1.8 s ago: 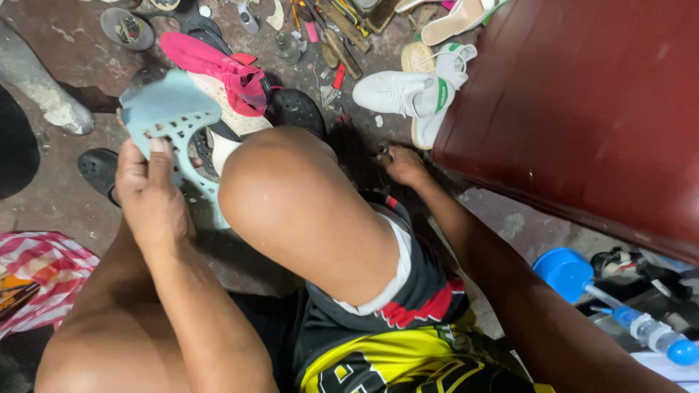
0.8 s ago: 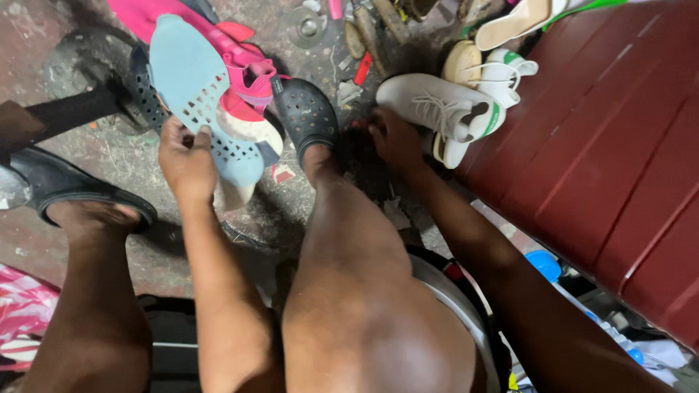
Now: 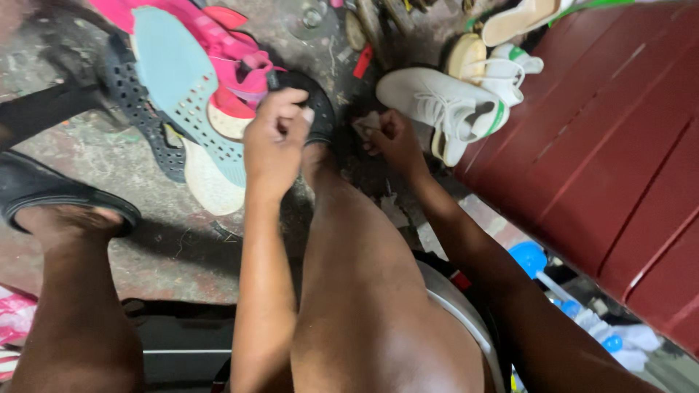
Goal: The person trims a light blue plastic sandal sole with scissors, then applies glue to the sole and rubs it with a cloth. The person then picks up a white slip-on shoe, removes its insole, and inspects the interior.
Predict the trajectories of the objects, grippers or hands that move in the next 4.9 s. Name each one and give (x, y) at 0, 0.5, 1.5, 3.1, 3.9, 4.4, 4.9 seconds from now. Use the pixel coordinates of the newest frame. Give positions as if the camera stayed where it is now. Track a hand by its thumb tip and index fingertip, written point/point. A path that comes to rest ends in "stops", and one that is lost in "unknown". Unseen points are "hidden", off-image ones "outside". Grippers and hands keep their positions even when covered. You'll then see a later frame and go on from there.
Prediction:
crumpled grey rag: (367, 127) (345, 43) stops
left hand: (305, 113)/(298, 97) (220, 97)/(238, 116) (229, 48)/(233, 51) unknown
right hand: (364, 125)/(371, 120) (393, 134)/(403, 124) (367, 109)/(363, 112) (332, 135)/(330, 134) (353, 111)/(345, 117) (373, 85)/(379, 96) (360, 89)/(372, 102)

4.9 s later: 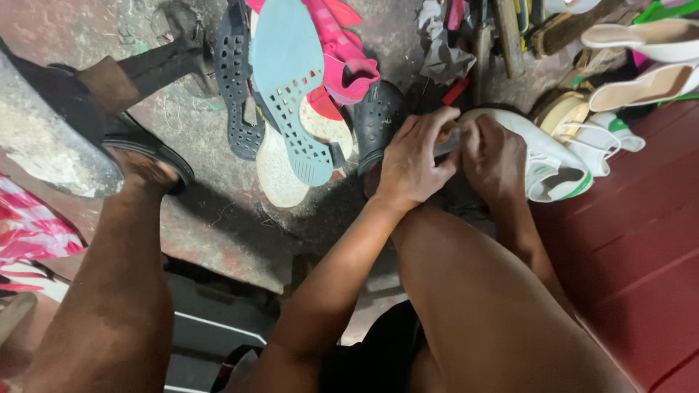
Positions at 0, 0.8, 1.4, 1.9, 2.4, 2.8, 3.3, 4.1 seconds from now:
small clear plastic bottle: (448, 139) (429, 143) (435, 146) (437, 133) (437, 138) (411, 130) (399, 133) (426, 130)
small black bottle cap: hidden hidden hidden (466, 127) (462, 124) (482, 104) hidden hidden
left hand: (456, 154)/(454, 113) (415, 131)/(422, 127) (418, 123)/(432, 140) (430, 130)/(439, 126) (419, 114)/(444, 137) (402, 110)/(425, 130) (386, 114)/(405, 135) (410, 117)/(419, 120)
right hand: (467, 122)/(472, 136) (452, 139)/(456, 146) (450, 150)/(460, 141) (464, 136)/(467, 125) (463, 131)/(461, 118) (477, 101)/(477, 86) (457, 83)/(450, 69) (475, 97)/(475, 97)

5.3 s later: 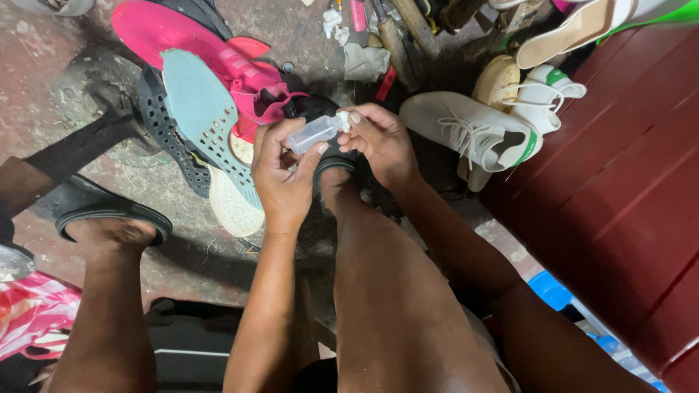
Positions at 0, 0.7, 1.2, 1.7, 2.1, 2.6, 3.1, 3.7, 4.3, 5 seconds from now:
light blue perforated sole: (210, 120) (210, 120) (210, 120) (210, 120) (210, 120) (208, 128) (201, 133) (77, 287) outside outside
small clear plastic bottle: (313, 133) (314, 134) (314, 131) (311, 130) (304, 129) (287, 28) (283, 35) (283, 35) hidden hidden
small white cloth wad: (344, 120) (338, 121) (335, 119) (332, 118) (332, 110) hidden hidden (433, 203) hidden outside
left hand: (325, 144)/(301, 123) (324, 143)/(304, 122) (319, 138)/(306, 119) (311, 139)/(299, 121) (312, 141)/(289, 116) (212, 155)/(187, 166) (230, 154)/(190, 150) (85, 383)/(74, 325) unknown
right hand: (353, 115)/(339, 111) (346, 129)/(335, 113) (345, 126)/(332, 113) (340, 125)/(327, 111) (332, 115)/(327, 99) (279, 36)/(283, 25) (290, 26)/(303, 40) (443, 212)/(438, 191) unknown

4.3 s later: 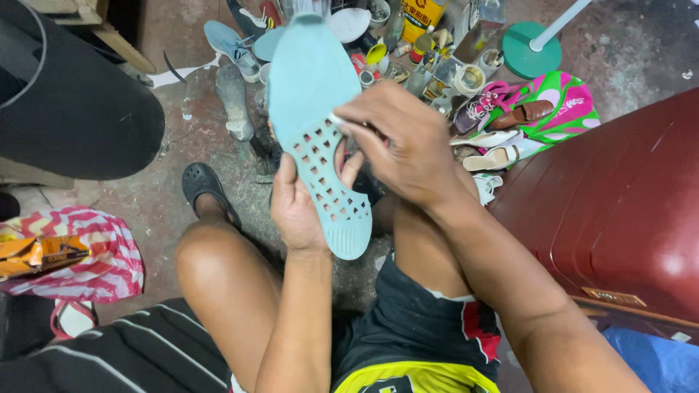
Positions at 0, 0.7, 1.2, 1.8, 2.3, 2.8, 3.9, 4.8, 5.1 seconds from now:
light blue perforated sole: (317, 131) (304, 164) (301, 171) (300, 176) (291, 171) (272, 165) (265, 173) (255, 188) (238, 188)
small white cloth wad: (336, 118) (307, 172) (289, 206) (315, 211) (286, 264) hidden hidden (262, 282) (272, 262)
left hand: (281, 154)/(315, 121) (262, 182)/(292, 153) (252, 184)/(286, 153) (241, 191)/(277, 149) (255, 185)/(282, 151) (229, 187)/(259, 151) (230, 197)/(257, 153) (209, 214)/(250, 157) (207, 220)/(233, 158)
right hand: (349, 130)/(347, 117) (290, 215)/(277, 210) (303, 220)/(294, 214) (317, 220)/(316, 216) (295, 256)/(285, 251) (284, 241)/(271, 235) (287, 224)/(289, 219) (276, 266)/(266, 262) (278, 259)/(273, 253)

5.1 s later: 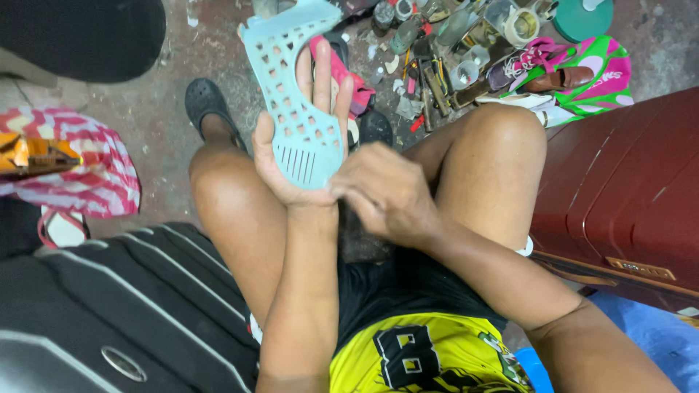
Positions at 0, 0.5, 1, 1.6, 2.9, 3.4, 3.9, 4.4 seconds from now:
light blue perforated sole: (289, 93) (300, 94) (332, 98) (353, 94) (322, 99) (337, 120) (324, 110) (324, 101)
small white cloth wad: (330, 187) (368, 135) (356, 104) (397, 66) hidden (365, 71) hidden hidden
left hand: (260, 122)/(289, 49) (283, 140)/(297, 47) (319, 130)/(339, 70) (343, 131)/(345, 66) (271, 104)/(317, 49) (294, 111)/(333, 78) (292, 108)/(340, 67) (299, 112)/(317, 64)
right hand: (337, 185)/(335, 177) (379, 137)/(369, 130) (358, 116)/(360, 97) (402, 56)/(406, 58) (338, 138)/(336, 135) (368, 85)/(372, 78) (342, 129)/(342, 124) (325, 143)/(325, 134)

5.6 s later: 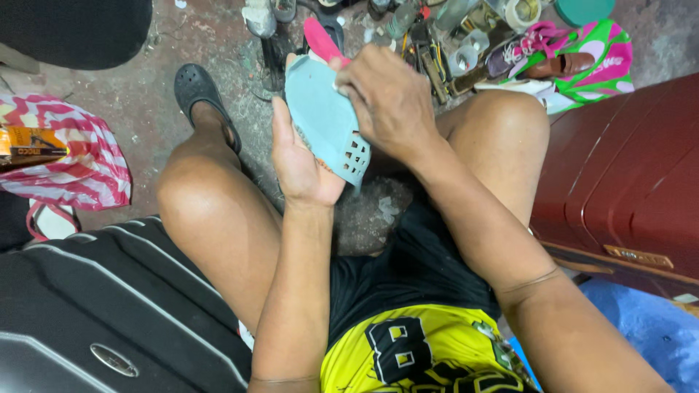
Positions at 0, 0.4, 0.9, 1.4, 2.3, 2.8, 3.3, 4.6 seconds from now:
light blue perforated sole: (325, 118) (291, 118) (297, 136) (315, 99) (311, 92) stops
small clear plastic bottle: hidden hidden (379, 59) (379, 59) (377, 57) (393, 50) (399, 46) (390, 56)
small white cloth wad: (340, 79) (425, 76) (537, 72) (461, 101) (409, 121) (413, 81) (409, 76) (396, 63)
left hand: (276, 100)/(309, 61) (246, 105)/(265, 65) (300, 120)/(295, 119) (331, 65)/(322, 61) (378, 58)/(380, 45) (395, 48)/(395, 44) (391, 41)/(391, 38) (396, 62)/(391, 44)
right hand: (345, 90)/(346, 83) (332, 143)/(329, 138) (545, 67)/(548, 70) (466, 101)/(465, 100) (412, 118)/(409, 120) (417, 79)/(414, 79) (412, 74)/(410, 74) (402, 64)/(396, 62)

